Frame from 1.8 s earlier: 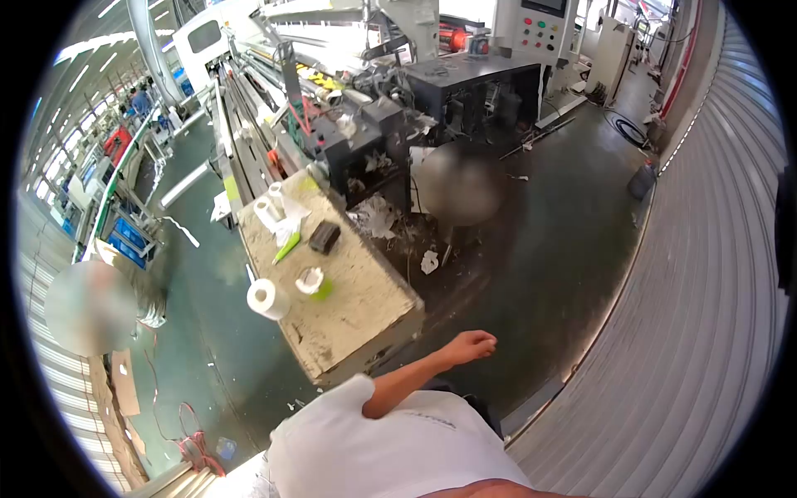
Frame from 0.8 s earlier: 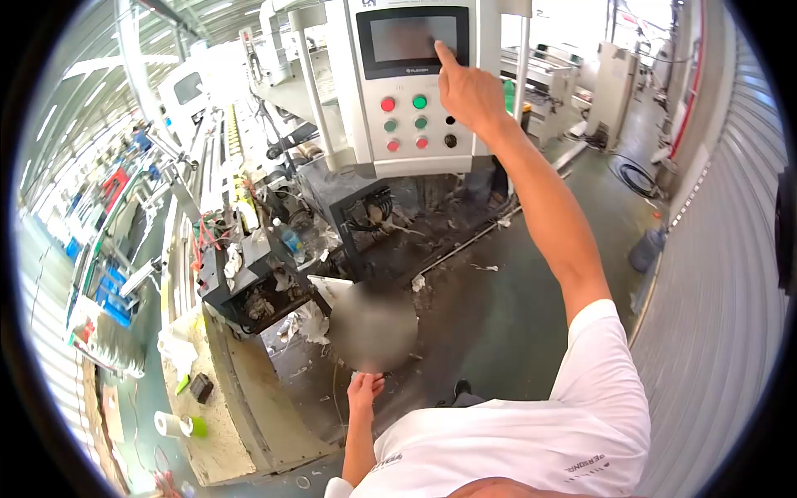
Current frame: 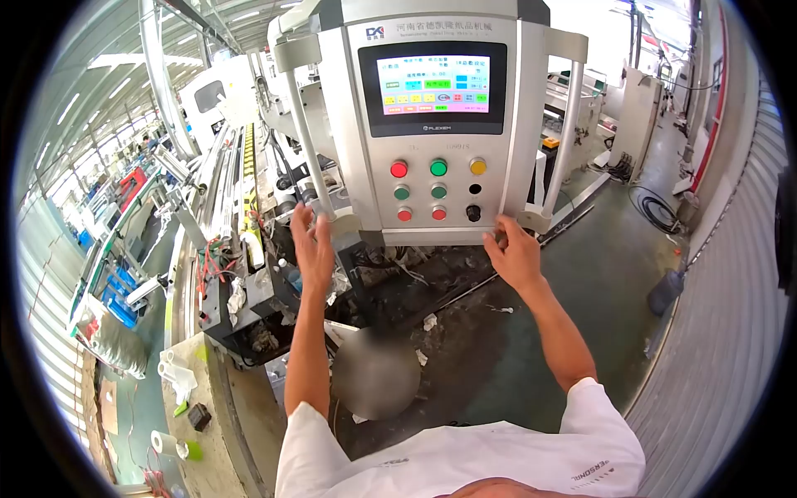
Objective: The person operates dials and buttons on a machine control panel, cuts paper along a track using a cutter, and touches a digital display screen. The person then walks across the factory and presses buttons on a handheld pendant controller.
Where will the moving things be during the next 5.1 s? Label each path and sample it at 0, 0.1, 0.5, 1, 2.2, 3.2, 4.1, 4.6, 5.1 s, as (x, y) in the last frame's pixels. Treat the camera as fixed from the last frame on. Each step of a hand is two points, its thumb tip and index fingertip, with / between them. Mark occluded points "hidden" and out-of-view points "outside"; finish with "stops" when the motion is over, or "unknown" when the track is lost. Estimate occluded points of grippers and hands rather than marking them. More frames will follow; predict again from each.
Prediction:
left hand: (319, 221)/(311, 213) (325, 195)/(329, 198) (335, 206)/(341, 216) stops
right hand: (487, 237)/(498, 221) (479, 237)/(493, 220) (474, 222)/(488, 207) (472, 213)/(484, 204) (470, 205)/(483, 202) (470, 212)/(484, 206) stops

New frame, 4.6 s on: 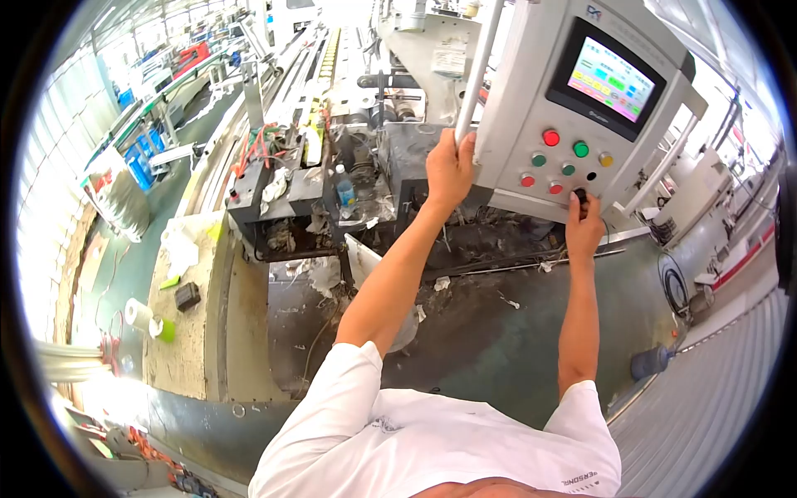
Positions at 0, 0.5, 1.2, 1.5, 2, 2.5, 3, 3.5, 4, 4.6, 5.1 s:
left hand: (471, 135)/(462, 145) (472, 135)/(463, 145) (470, 135)/(463, 145) (471, 136)/(461, 145) (468, 136)/(458, 136) (469, 136)/(456, 146) (470, 136)/(456, 145) (469, 136)/(458, 142) (471, 139)/(460, 142) (430, 221)/(417, 195) (332, 462)/(337, 468)
right hand: (574, 198)/(584, 196) (573, 198)/(583, 195) (574, 201)/(583, 192) (574, 202)/(582, 193) (573, 200)/(582, 190) (573, 203)/(582, 192) (573, 202)/(582, 192) (574, 207)/(585, 194) (483, 384)/(491, 382) (456, 453)/(455, 452) (474, 472)/(473, 472)

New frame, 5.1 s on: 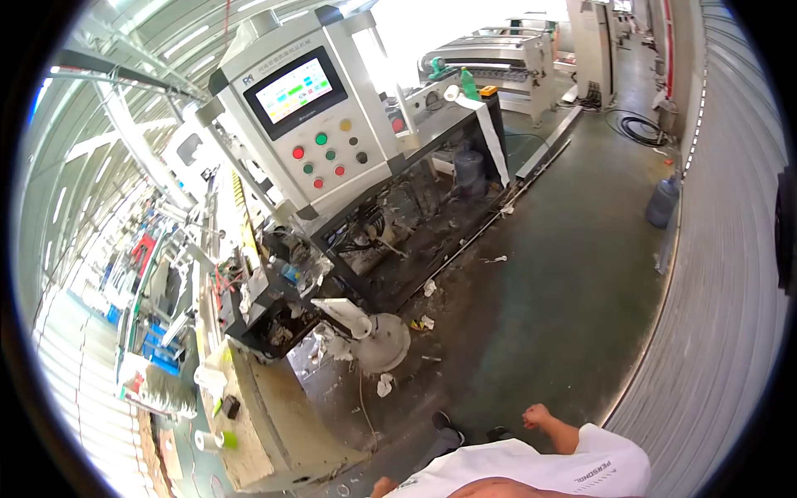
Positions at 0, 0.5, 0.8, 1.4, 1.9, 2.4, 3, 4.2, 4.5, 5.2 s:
left hand: (383, 468)/(391, 472) (408, 465)/(412, 464) (409, 475)/(414, 475) (446, 441)/(450, 443) (424, 459)/(428, 461) outside outside (194, 496)/(195, 496) (172, 440)/(174, 440) (168, 366)/(168, 367)
right hand: (522, 416)/(522, 417) (546, 428)/(542, 432) (536, 425)/(533, 430) (523, 425)/(522, 430) (544, 435)/(543, 440) (511, 441)/(510, 443) outside (161, 388)/(167, 391) (178, 348)/(184, 350) (195, 294)/(200, 298)

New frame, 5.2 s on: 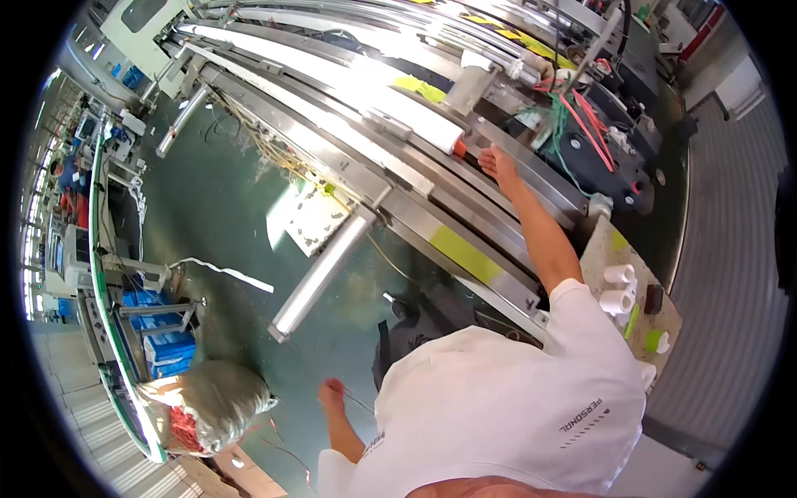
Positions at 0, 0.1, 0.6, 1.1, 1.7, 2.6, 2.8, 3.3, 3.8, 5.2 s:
left hand: (328, 380)/(332, 381) (295, 354)/(302, 354) (360, 382)/(356, 381) (360, 364)/(363, 363) (373, 360)/(375, 360) (375, 357)/(371, 359) (361, 350)/(361, 349) (362, 345)/(365, 348) (377, 349)/(373, 355) (368, 349)/(371, 349)
right hand: (492, 144)/(481, 152) (478, 128)/(468, 137) (407, 92)/(410, 93) (412, 81)/(411, 93) stops

